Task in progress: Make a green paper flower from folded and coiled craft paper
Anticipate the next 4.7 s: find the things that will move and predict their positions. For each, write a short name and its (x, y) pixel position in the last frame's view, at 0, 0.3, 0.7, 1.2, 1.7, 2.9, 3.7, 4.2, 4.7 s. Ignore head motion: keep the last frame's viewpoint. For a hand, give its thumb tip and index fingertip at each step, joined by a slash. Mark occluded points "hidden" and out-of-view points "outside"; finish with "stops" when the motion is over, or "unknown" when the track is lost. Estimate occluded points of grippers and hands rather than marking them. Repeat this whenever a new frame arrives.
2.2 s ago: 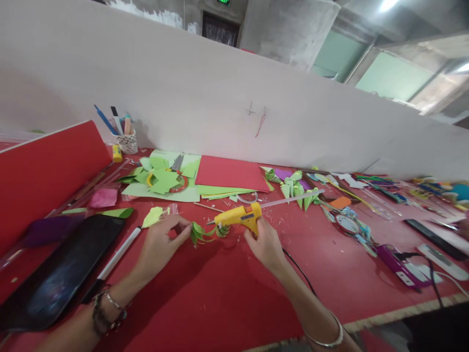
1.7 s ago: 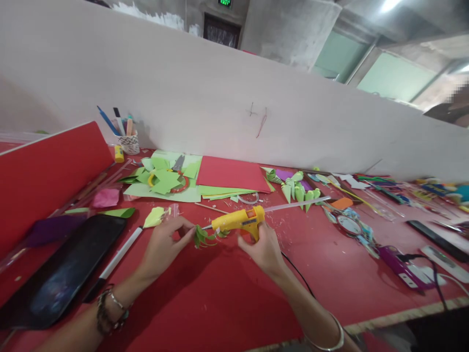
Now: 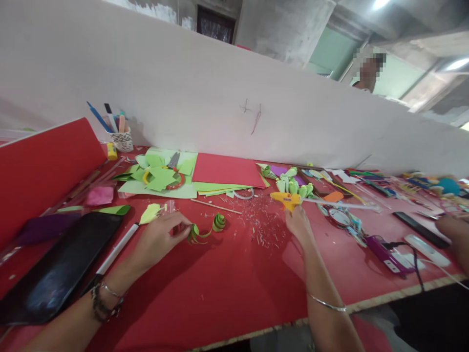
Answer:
coiled green paper strips: (218, 223) (218, 223) (218, 223) (216, 222) (206, 237) (201, 240) (200, 236) stops
right hand: (288, 208)/(290, 208) (285, 216)/(293, 217) (234, 223)/(230, 214) (224, 219)/(220, 219) (214, 233)/(209, 235) (210, 233)/(207, 236) (209, 237)/(208, 234) stops

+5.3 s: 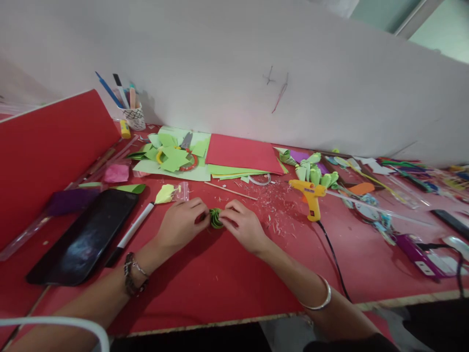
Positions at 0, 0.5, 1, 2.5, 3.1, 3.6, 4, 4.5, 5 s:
left hand: (207, 213)/(204, 216) (207, 214)/(205, 218) (210, 214)/(211, 214) (210, 216)/(213, 218) (212, 217)/(213, 221) (213, 218)/(213, 222) (213, 217)/(215, 219) (213, 219)/(214, 220) (212, 220)/(211, 224)

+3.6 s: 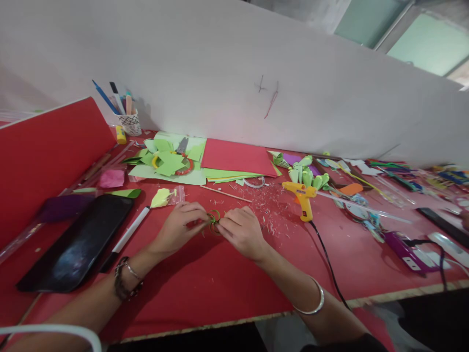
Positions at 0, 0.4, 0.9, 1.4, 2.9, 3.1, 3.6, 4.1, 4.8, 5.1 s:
coiled green paper strips: (212, 221) (212, 219) (213, 226) (213, 226) (213, 222) (213, 223) (214, 223) (213, 235) (210, 238) (209, 237)
coiled green paper strips: (216, 224) (216, 220) (216, 228) (217, 228) (217, 223) (217, 224) (217, 224) (218, 235) (214, 238) (213, 238)
right hand: (217, 226)/(221, 228) (217, 223)/(221, 226) (217, 224)/(219, 227) (216, 225)/(220, 230) (218, 224)/(214, 221) (218, 225)/(214, 222) (219, 225)/(216, 226) (226, 223)/(214, 222) (220, 232)/(214, 227) (218, 237)/(212, 227)

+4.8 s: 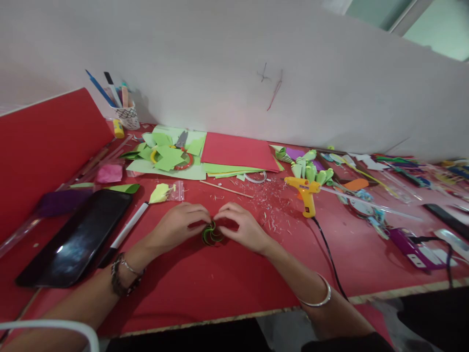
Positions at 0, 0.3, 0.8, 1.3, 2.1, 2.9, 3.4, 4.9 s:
right hand: (219, 228)/(213, 223) (218, 233)/(212, 223) (216, 232)/(210, 217) (218, 230)/(212, 222) (219, 227)/(216, 217) (228, 211)/(224, 214) (227, 212)/(228, 216) (218, 225)/(215, 228)

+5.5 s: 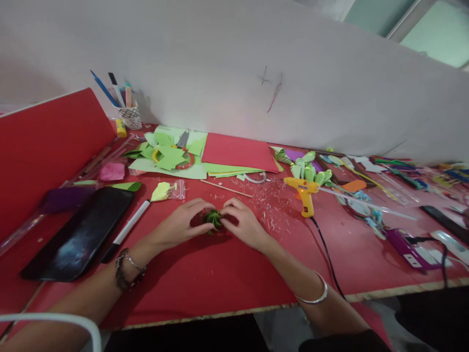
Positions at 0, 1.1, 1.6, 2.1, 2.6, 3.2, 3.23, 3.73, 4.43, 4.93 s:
coiled green paper strips: (213, 219) (211, 219) (209, 220) (208, 219) (210, 222) (217, 228) (217, 228) (217, 223) (215, 223) (203, 223)
coiled green paper strips: (216, 220) (214, 219) (212, 220) (212, 219) (214, 223) (221, 229) (221, 229) (223, 223) (218, 223) (207, 223)
left hand: (212, 224)/(216, 212) (215, 225)/(221, 215) (214, 224)/(215, 216) (214, 225)/(215, 216) (214, 237)/(216, 206) (210, 235)/(213, 221) (210, 233)/(213, 221) (208, 204)/(217, 206) (212, 207)/(221, 213) (206, 205)/(213, 224)
right hand: (222, 220)/(219, 219) (220, 223)/(221, 221) (221, 222)/(221, 222) (220, 224)/(218, 222) (221, 220)/(219, 208) (211, 243)/(211, 207) (213, 240)/(210, 209) (212, 234)/(210, 216) (206, 238)/(209, 210) (204, 249)/(209, 207)

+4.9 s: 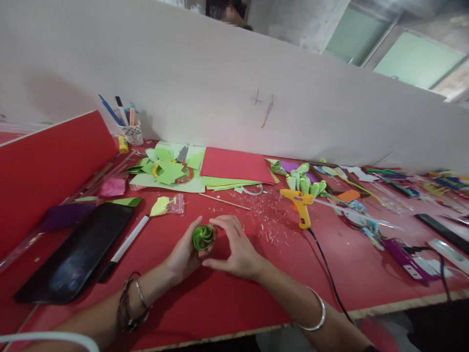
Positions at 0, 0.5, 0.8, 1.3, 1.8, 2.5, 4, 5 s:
left hand: (205, 219)/(213, 238) (207, 220)/(212, 237) (205, 220)/(213, 231) (204, 220)/(214, 216) (214, 248)/(219, 230) (212, 247)/(210, 231) (206, 246)/(214, 217) (211, 245)/(214, 217)
right hand: (203, 265)/(209, 222) (208, 257)/(208, 235) (211, 250)/(211, 240) (220, 240)/(215, 238) (219, 245)/(215, 242) (220, 241)/(218, 239) (209, 253)/(209, 223) (210, 247)/(209, 226)

